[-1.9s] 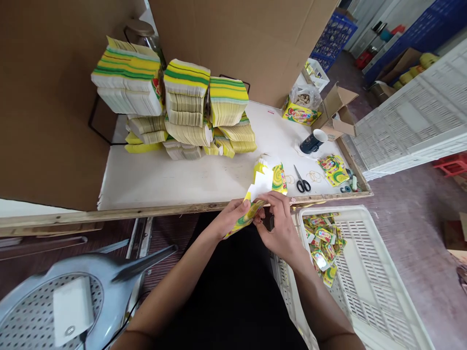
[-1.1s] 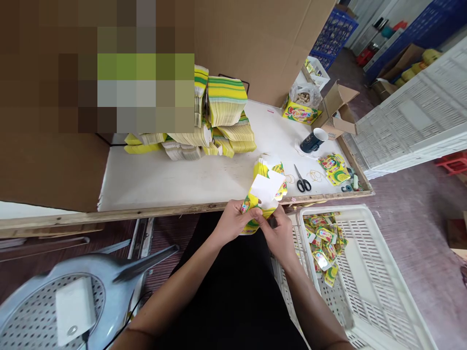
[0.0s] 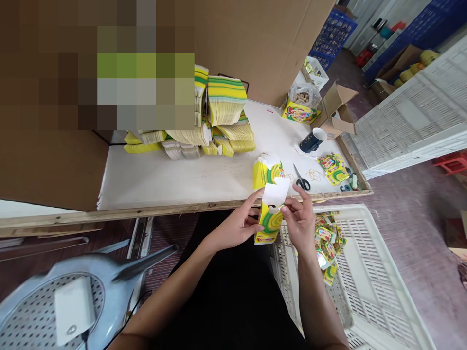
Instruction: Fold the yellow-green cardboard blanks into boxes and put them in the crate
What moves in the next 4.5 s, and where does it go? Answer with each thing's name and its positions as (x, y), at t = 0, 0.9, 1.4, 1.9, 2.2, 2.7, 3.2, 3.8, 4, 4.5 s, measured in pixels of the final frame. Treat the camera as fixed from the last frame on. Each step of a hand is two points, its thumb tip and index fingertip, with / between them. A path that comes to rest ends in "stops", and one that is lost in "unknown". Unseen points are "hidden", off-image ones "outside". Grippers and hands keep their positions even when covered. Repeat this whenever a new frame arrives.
yellow-green cardboard box blank: (271, 171) (271, 171) (271, 171) (271, 171) (275, 172) (251, 191) (251, 203) (256, 204) (256, 207) (254, 209)
left hand: (268, 228)/(262, 190) (267, 222)/(269, 196) (273, 225)/(274, 200) (271, 207)/(275, 190) (270, 203)/(271, 183) (254, 200)/(266, 191) (256, 209)/(267, 201) (256, 210)/(268, 205) (257, 213)/(269, 206) (259, 205)/(266, 199)

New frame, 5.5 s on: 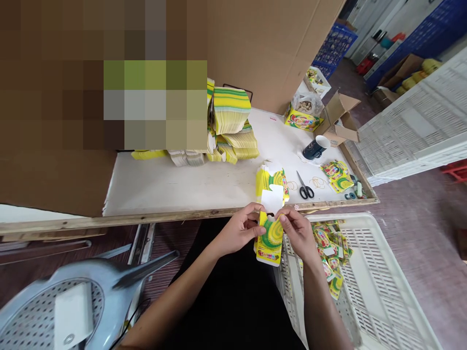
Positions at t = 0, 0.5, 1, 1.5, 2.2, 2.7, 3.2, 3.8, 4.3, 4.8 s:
yellow-green cardboard box blank: (274, 178) (274, 178) (274, 178) (274, 178) (274, 178) (274, 178) (280, 185) (257, 205) (258, 208) (259, 221)
left hand: (270, 230)/(265, 215) (265, 222)/(265, 207) (265, 222)/(268, 203) (268, 224)/(268, 205) (270, 223)/(268, 206) (273, 212)/(277, 195) (267, 202)/(267, 186) (260, 213)/(270, 204) (261, 211)/(265, 210) (260, 213)/(265, 223)
right hand: (280, 215)/(275, 219) (284, 216)/(274, 210) (275, 216)/(275, 205) (269, 223)/(272, 210) (277, 214)/(274, 207) (307, 213)/(309, 207) (290, 200)/(292, 198) (268, 218)/(270, 211) (270, 215)/(276, 199) (269, 217)/(269, 217)

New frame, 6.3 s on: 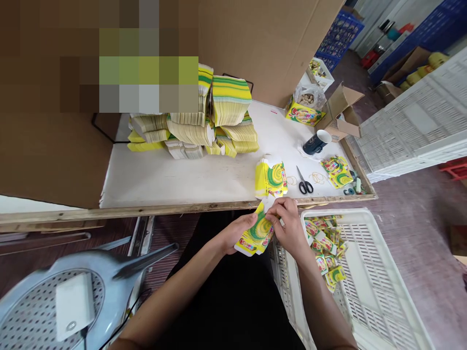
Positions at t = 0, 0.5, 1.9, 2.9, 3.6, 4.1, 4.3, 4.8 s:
yellow-green cardboard box blank: (258, 229) (256, 226) (266, 226) (274, 230) (324, 229) stops
yellow-green cardboard box blank: (274, 177) (274, 177) (274, 177) (274, 177) (275, 174) (257, 199) (258, 203) (254, 212)
left hand: (258, 213)/(270, 221) (257, 212)/(267, 221) (266, 230)/(264, 203) (275, 229)/(269, 206) (274, 212)/(273, 187) (253, 200)/(268, 192) (253, 205)/(268, 200) (255, 208)/(266, 208)
right hand: (270, 213)/(269, 218) (272, 214)/(271, 210) (281, 214)/(279, 204) (283, 214)/(281, 207) (283, 186)/(287, 185) (266, 211)/(268, 208) (269, 210)/(272, 194) (263, 213)/(265, 207)

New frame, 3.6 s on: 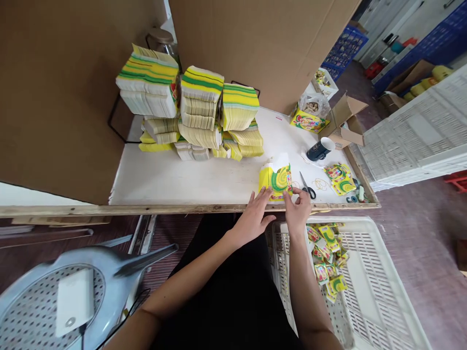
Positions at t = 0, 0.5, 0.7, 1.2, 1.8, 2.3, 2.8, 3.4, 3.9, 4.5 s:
yellow-green cardboard box blank: (279, 179) (262, 202) (263, 206) (259, 215) (264, 208) (268, 218) (269, 224) (269, 226) (272, 229) hidden
left hand: (277, 216)/(276, 191) (258, 203)/(272, 196) (259, 207)/(272, 203) (260, 211)/(270, 211) (262, 205)/(266, 203) (266, 220)/(266, 203) (268, 223)/(266, 201) (268, 222)/(271, 203) (274, 225)/(274, 206) (274, 214)/(280, 195)
right hand: (287, 191)/(290, 190) (270, 215)/(271, 212) (272, 214)/(276, 198) (267, 217)/(269, 211) (268, 212)/(265, 214) (279, 216)/(277, 206) (283, 212)/(286, 198) (277, 217)/(276, 205) (281, 215)/(279, 208) (293, 195)/(297, 191)

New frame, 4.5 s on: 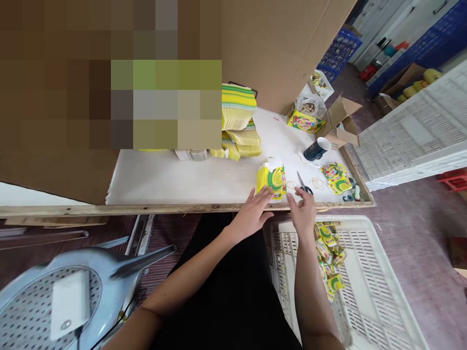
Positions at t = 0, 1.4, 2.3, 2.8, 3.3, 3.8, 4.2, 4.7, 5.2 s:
yellow-green cardboard box blank: (274, 179) (259, 208) (264, 206) (270, 207) (271, 220) (267, 220) (266, 221) (268, 225) (308, 227)
left hand: (273, 212)/(278, 193) (256, 206)/(267, 210) (262, 206)/(267, 205) (264, 214)/(260, 191) (269, 227)/(264, 199) (265, 220)/(270, 200) (264, 221)/(270, 200) (269, 222)/(270, 201) (275, 211)/(282, 205)
right hand: (291, 194)/(294, 189) (265, 210)/(269, 200) (271, 209)/(273, 201) (278, 212)/(284, 198) (282, 210)/(282, 201) (274, 216)/(277, 201) (274, 214)/(276, 201) (278, 209)/(276, 202) (313, 218)/(313, 215)

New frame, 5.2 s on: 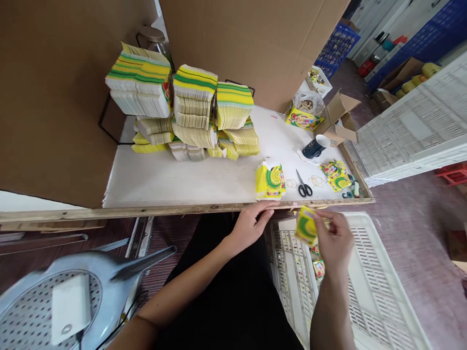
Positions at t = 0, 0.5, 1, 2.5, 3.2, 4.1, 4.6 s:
yellow-green cardboard box blank: (272, 179) (272, 179) (274, 176) (265, 197) (263, 202) (266, 203) (270, 221)
left hand: (273, 211)/(281, 204) (270, 207)/(276, 192) (269, 207)/(275, 193) (257, 196)/(265, 185) (265, 210)/(271, 194) (262, 205)/(260, 197) (270, 226)/(269, 201)
right hand: (312, 217)/(312, 214) (281, 188)/(283, 183) (281, 188)/(284, 184) (274, 206)/(276, 204) (266, 213)/(267, 204) (270, 210)/(271, 213) (282, 216)/(278, 206)

